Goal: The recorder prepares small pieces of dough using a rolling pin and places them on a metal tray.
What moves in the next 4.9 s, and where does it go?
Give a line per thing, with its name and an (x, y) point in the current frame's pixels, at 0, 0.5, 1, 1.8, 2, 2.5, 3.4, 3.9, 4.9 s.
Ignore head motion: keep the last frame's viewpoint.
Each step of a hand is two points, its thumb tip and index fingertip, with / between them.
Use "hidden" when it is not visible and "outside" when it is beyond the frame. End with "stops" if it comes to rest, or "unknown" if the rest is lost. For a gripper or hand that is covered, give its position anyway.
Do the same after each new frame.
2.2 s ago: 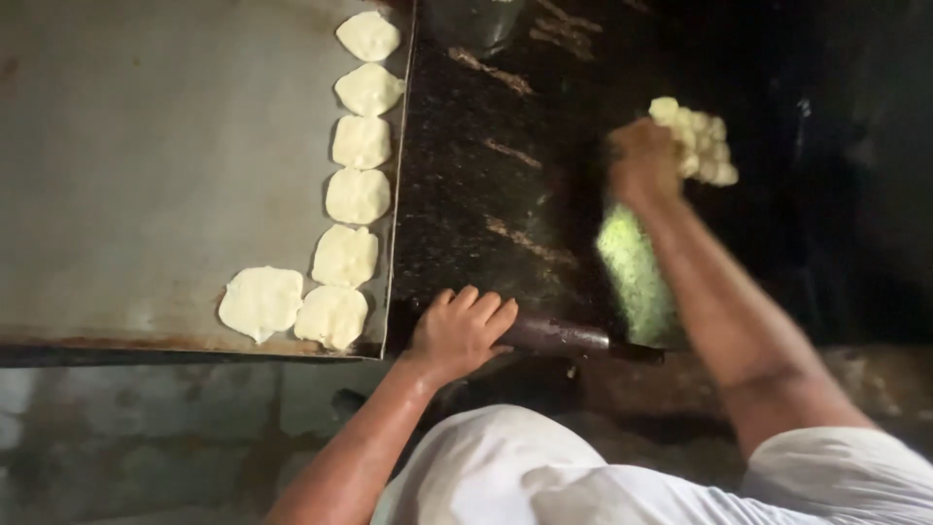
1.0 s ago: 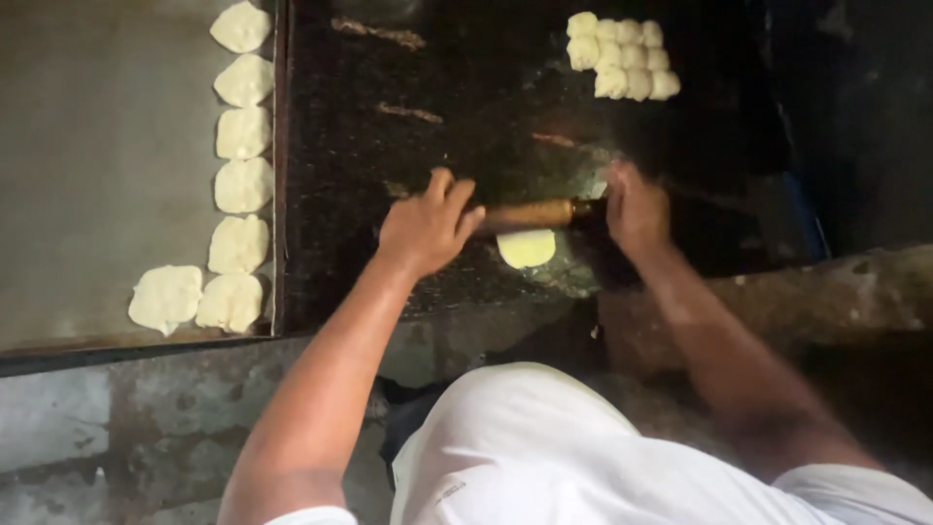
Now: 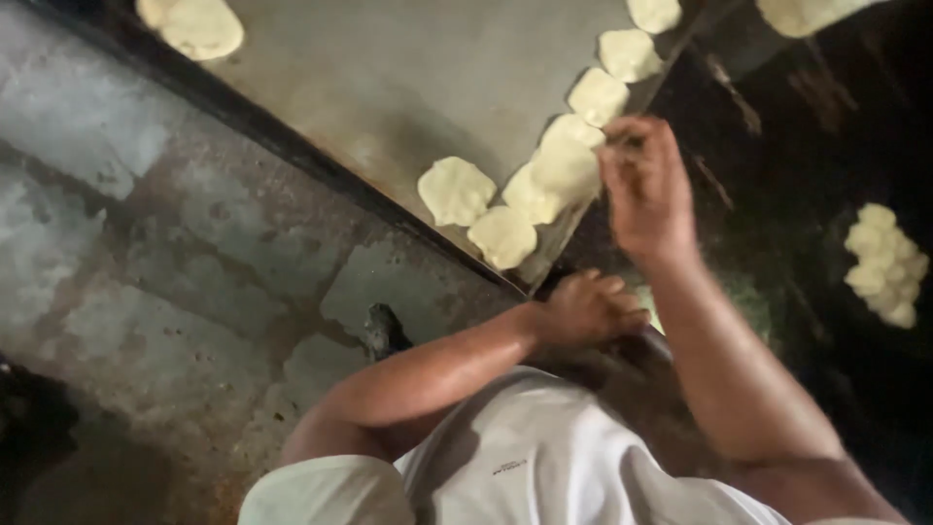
dark wooden rolling pin: (653, 344) (638, 358) (667, 300) (711, 331) (707, 313) (665, 363) (654, 348) (667, 288) (703, 301)
small pale dough piece: (566, 168) (495, 141) stops
small pale dough piece: (874, 237) (884, 243) (895, 249) (718, 350) (718, 350) (724, 353) (532, 98) stops
small pale dough piece: (876, 217) (876, 217) (876, 217) (876, 217) (876, 217) (876, 217) (876, 217) (894, 216) (710, 343)
left hand: (621, 332)/(643, 321) (609, 334)/(620, 326) (619, 308)/(644, 263) (685, 332)/(691, 291) (703, 304)/(691, 268) (622, 359)/(657, 324) (622, 338)/(635, 314) (630, 308)/(634, 263) (708, 295)/(691, 260)
right hand: (607, 163)/(612, 139) (735, 161)/(737, 134) (907, 265)/(929, 234) (806, 357)/(803, 360) (802, 342)/(799, 335) (730, 355)/(734, 342) (734, 192)/(726, 178) (899, 231)/(919, 208) (796, 328)/(791, 326)

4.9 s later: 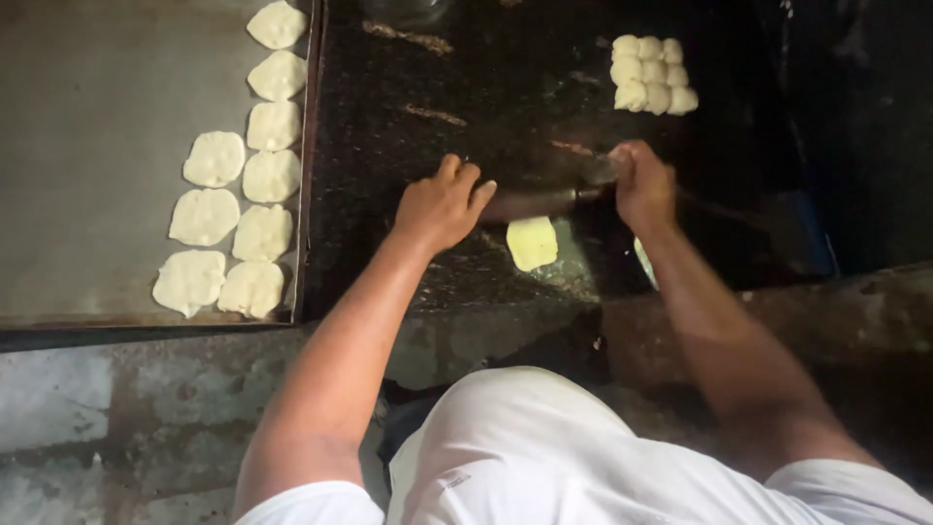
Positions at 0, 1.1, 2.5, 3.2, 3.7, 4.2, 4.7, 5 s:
dark wooden rolling pin: (518, 206) (478, 274) (465, 211) (534, 241) (509, 288) (495, 272) (473, 268) (487, 258)
small pale dough piece: (532, 242) (192, 77) (249, 87) stops
small pale dough piece: (630, 96) hidden (567, 241) (557, 237) (584, 246) outside (250, 30) (250, 30)
small pale dough piece: (625, 70) (625, 70) (625, 70) (625, 70) (625, 70) (625, 70) (625, 70) (651, 15)
left hand: (494, 205)/(473, 182) (450, 280)/(452, 258) (450, 248)/(420, 213) (513, 241)/(493, 200) (470, 294)/(482, 256) (466, 291)/(463, 257) (446, 279)/(446, 248) (454, 285)/(449, 235)
right hand: (620, 173)/(618, 173) (249, 89)/(225, 86) (558, 279)/(574, 220) (643, 198)/(643, 198) (598, 245)/(602, 229) (263, 27)/outside (533, 38)/(526, 14) (653, 45)/(658, 24)

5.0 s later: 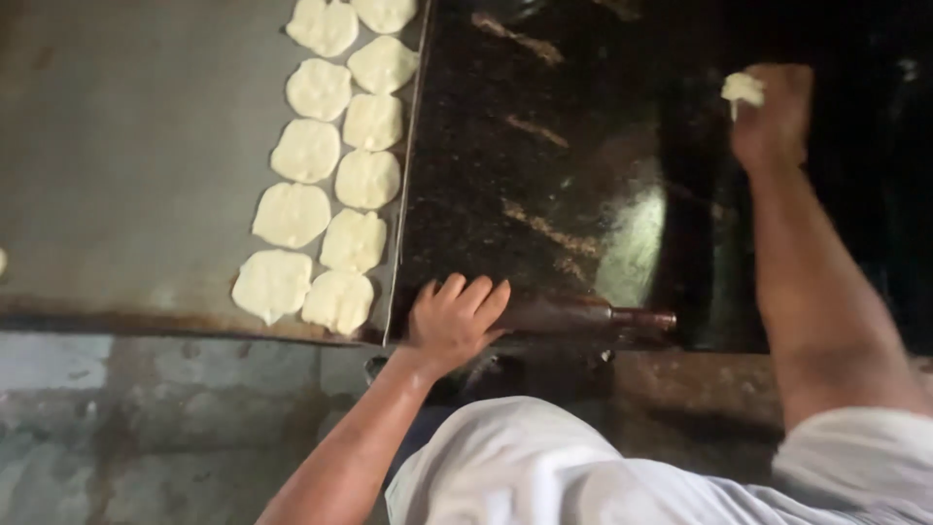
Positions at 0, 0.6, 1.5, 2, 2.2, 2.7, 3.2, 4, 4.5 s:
dark wooden rolling pin: (539, 315) (538, 254) (582, 336) (559, 320) (561, 341) (575, 322) (565, 320) (601, 309) (623, 309)
small pale dough piece: (744, 92) (625, 301) (630, 289) (338, 236) (212, 286) (233, 293) stops
small pale dough piece: (745, 159) (745, 159) (745, 159) hidden hidden hidden (799, 143) (805, 372) (805, 372)
left hand: (498, 336)/(505, 287) (512, 292)/(496, 254) (537, 343)/(562, 302) (514, 319)/(533, 293) (516, 315)/(529, 289) (534, 311)/(542, 290) (526, 336)/(534, 289) (571, 330)/(566, 280) (598, 334)/(612, 283)
right hand: (735, 120)/(744, 99) (602, 355)/(621, 302) (653, 291)/(656, 280) (371, 242)/(355, 223) (276, 287)/(229, 285) (389, 257)/(344, 264) (766, 161)/(780, 124) (703, 344)/(699, 318) (708, 302)/(700, 286)

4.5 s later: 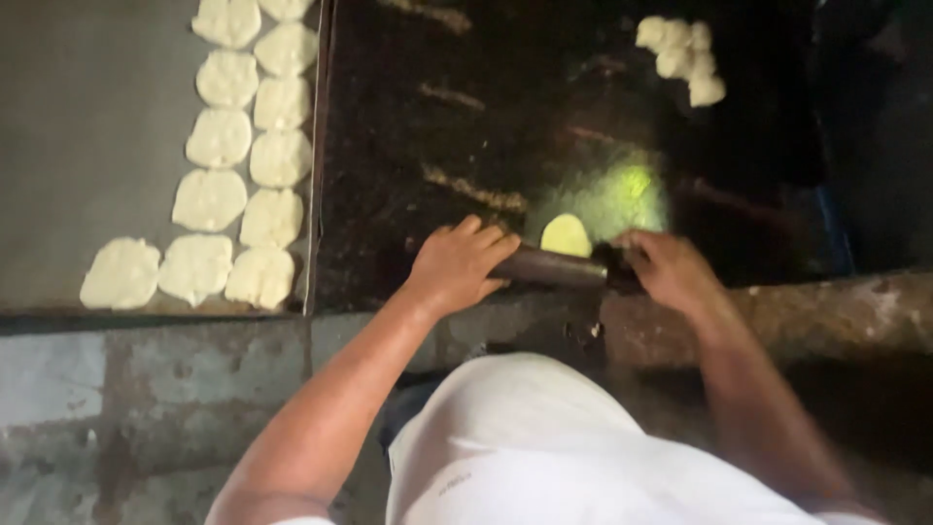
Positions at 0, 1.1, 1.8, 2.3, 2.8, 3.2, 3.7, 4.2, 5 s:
dark wooden rolling pin: (536, 265) (504, 295) (476, 303) (459, 227) (477, 224) (558, 203) (519, 300) (515, 298) (479, 311)
small pale dough piece: (566, 238) (73, 244) (146, 225) stops
small pale dough piece: (674, 63) (674, 63) (674, 63) (632, 170) (553, 261) (566, 242) (570, 249) (232, 147) (177, 176)
left hand: (505, 290)/(513, 238) (476, 298)/(491, 274) (443, 319)/(451, 280) (444, 270)/(419, 227) (454, 265)/(432, 223) (531, 194)/(513, 168) (478, 313)/(493, 267) (483, 298)/(492, 272) (456, 319)/(463, 294)
right hand: (624, 248)/(616, 234) (202, 231)/(181, 227) (499, 106)/(494, 93) (624, 181)/(622, 141) (556, 311)/(558, 261) (667, 184)/(667, 176) (596, 245)/(592, 233) (235, 135)/(216, 117) (347, 146)/(333, 124)

